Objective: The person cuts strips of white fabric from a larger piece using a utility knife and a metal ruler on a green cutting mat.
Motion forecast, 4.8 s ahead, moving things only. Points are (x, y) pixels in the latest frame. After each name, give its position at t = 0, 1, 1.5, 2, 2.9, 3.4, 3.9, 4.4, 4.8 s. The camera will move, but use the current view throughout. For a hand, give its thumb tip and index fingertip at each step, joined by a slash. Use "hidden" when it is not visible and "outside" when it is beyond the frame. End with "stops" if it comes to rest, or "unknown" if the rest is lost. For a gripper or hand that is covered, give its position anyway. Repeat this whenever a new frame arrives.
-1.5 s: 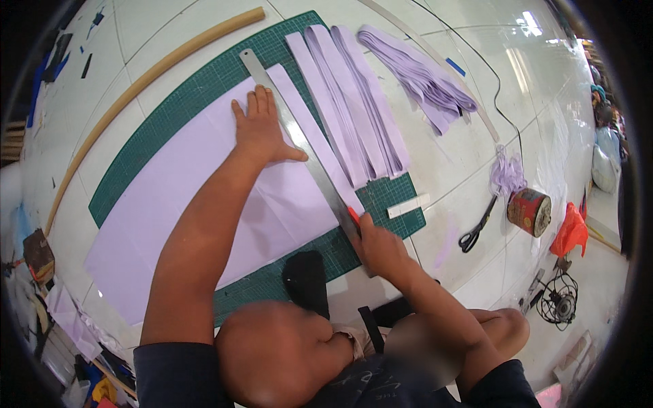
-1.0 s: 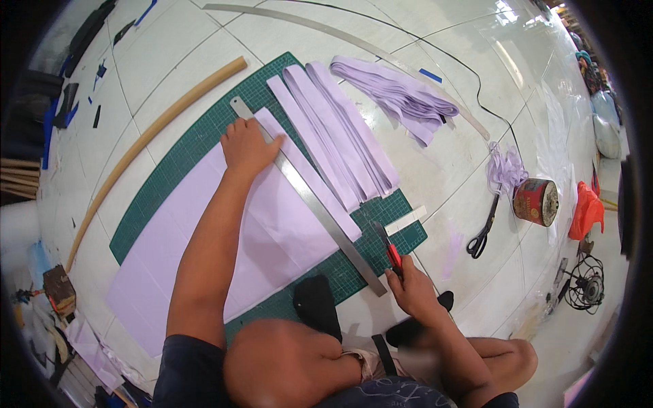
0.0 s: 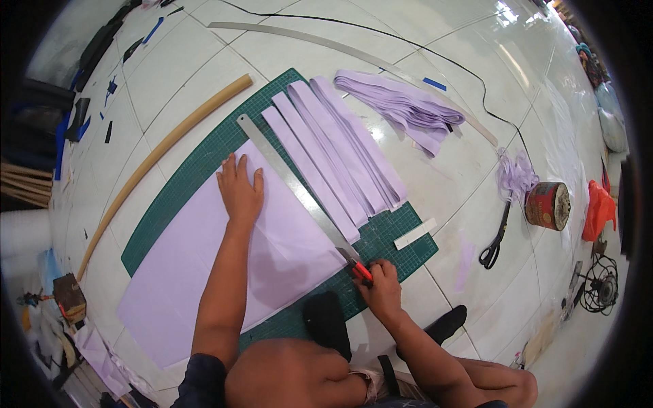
red utility knife: (360, 269) (445, 218) (461, 196) (318, 100) (366, 112) (411, 223) stops
steel ruler: (304, 199) (308, 221) (303, 214) (303, 213) (301, 212) (308, 219) stops
small white rectangular gauge: (415, 234) (412, 236) (407, 209) (273, 132) (298, 143) (365, 245) stops
left hand: (258, 171)/(242, 157) (274, 182)/(249, 154) (285, 203)/(250, 156) unknown
right hand: (359, 282)/(370, 272) (426, 227)/(440, 222) (431, 194)/(438, 191) (294, 117)/(305, 116) (333, 125)/(342, 125) (386, 233)/(392, 228) stops

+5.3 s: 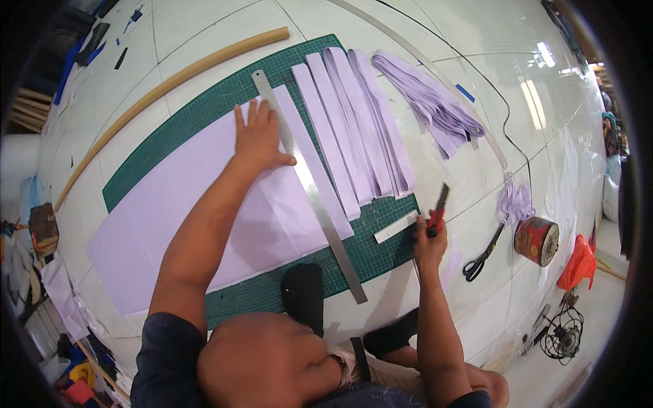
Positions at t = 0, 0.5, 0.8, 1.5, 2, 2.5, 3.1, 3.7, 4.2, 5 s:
red utility knife: (438, 216) (335, 152) (294, 113) (284, 112) (350, 256) (348, 217) (281, 105) (318, 181) (363, 268) (280, 108)
left hand: (289, 164)/(269, 109) (297, 185)/(270, 119) (298, 186)/(274, 121) (301, 186)/(278, 119) (297, 187)/(270, 120) (296, 187)/(270, 120) (302, 188)/(279, 121) stops
right hand: (420, 217)/(429, 214) (338, 177)/(344, 161) (294, 137)/(305, 130) (288, 133)/(298, 129) (355, 279)/(361, 271) (353, 245)/(361, 232) (278, 122)/(293, 122) (325, 206)/(331, 195) (372, 292)/(378, 284) (279, 131)/(292, 129)

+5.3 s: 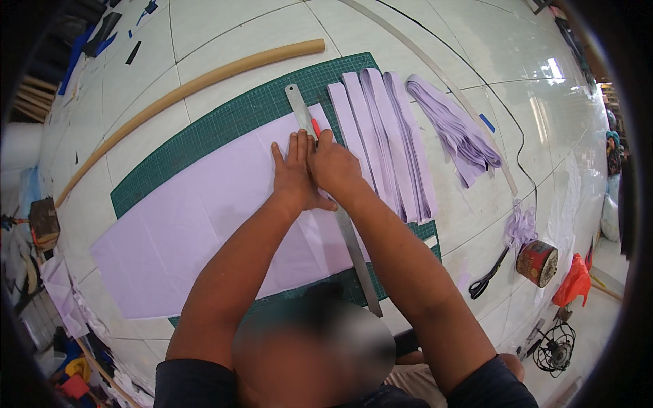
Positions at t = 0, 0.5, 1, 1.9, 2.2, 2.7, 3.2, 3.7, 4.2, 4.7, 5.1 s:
red utility knife: (316, 128) (347, 197) (380, 293) (386, 290) (385, 248) (331, 189) (371, 239) (368, 270) (356, 279) (441, 235) (462, 245)
steel ruler: (341, 215) (338, 199) (336, 205) (343, 210) (342, 214) (342, 174) (343, 211) (335, 190) (319, 196) (327, 211) (325, 206)
small white rectangular gauge: (431, 242) (431, 242) (431, 242) (431, 242) (431, 242) (431, 242) (431, 242) (431, 242) (431, 242) (414, 251) (419, 253)
lavender fabric strip: (318, 113) (318, 113) (318, 113) (350, 171) stops
left hand: (329, 208)/(310, 138) (331, 205)/(308, 133) (327, 203)/(305, 133) (316, 95)/(308, 81) (299, 116)/(293, 88) (229, 208)/(225, 170) (289, 168)/(275, 136) (299, 157)/(286, 128) (301, 159)/(289, 127) (305, 184)/(289, 124) (309, 188)/(289, 125)
right hand: (313, 145)/(326, 146) (351, 222)/(359, 216) (385, 314)/(391, 307) (381, 307)/(390, 299) (379, 268)/(389, 259) (334, 217)/(343, 201) (367, 259)/(380, 247) (358, 287)/(372, 278) (348, 292)/(362, 285) (428, 238)/(437, 238) (444, 240)/(447, 236)

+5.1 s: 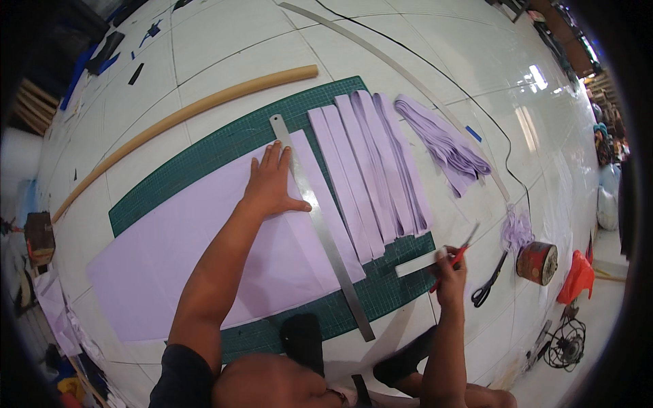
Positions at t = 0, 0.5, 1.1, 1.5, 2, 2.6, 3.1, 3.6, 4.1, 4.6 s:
red utility knife: (459, 253) (374, 123) (359, 120) (382, 116) (423, 268) (412, 261) (413, 261) (453, 253) (367, 222) (302, 153)
steel ruler: (322, 226) (323, 221) (320, 216) (323, 220) (325, 231) (324, 234) (325, 234) (324, 234) (325, 234) (328, 238)
small white rectangular gauge: (417, 264) (326, 136) (315, 136) (330, 130) (381, 276) (375, 271) (374, 271) (386, 278) stops
left hand: (306, 209)/(286, 149) (309, 213)/(288, 152) (307, 214)/(287, 153) (309, 210)/(289, 149) (302, 208)/(284, 145) (302, 207)/(281, 145) (302, 206)/(280, 143) (309, 214)/(290, 164) (316, 232)/(292, 165) (318, 236)/(298, 169)
right hand: (441, 250)/(443, 246) (353, 130)/(357, 129) (338, 128)/(343, 129) (359, 123)/(363, 123) (405, 266)/(405, 263) (394, 261)/(396, 258) (397, 260)/(398, 256) (436, 250)/(441, 256) (366, 244)/(373, 230) (299, 171)/(313, 171)

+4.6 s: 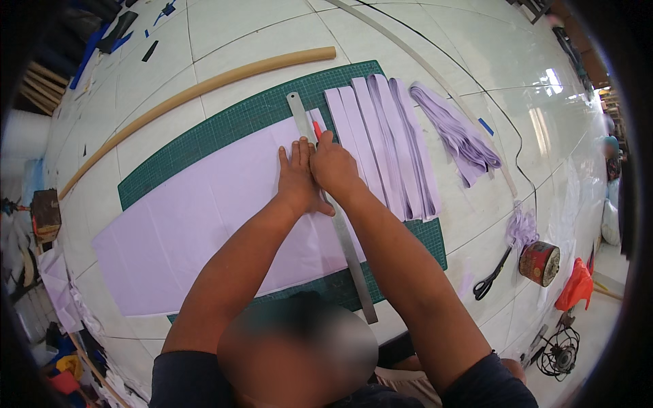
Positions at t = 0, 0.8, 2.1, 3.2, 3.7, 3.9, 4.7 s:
red utility knife: (317, 130) (338, 185) (317, 129) (375, 291) (354, 176) (318, 129) (342, 197)
steel ruler: (338, 216) (333, 205) (338, 216) hidden (335, 198) (334, 209) (333, 204)
right hand: (313, 147)/(327, 148) (341, 211)/(348, 202) (314, 148)/(328, 148) (379, 308)/(384, 302) (354, 204)/(364, 192) (315, 151)/(330, 150) (348, 221)/(353, 213)

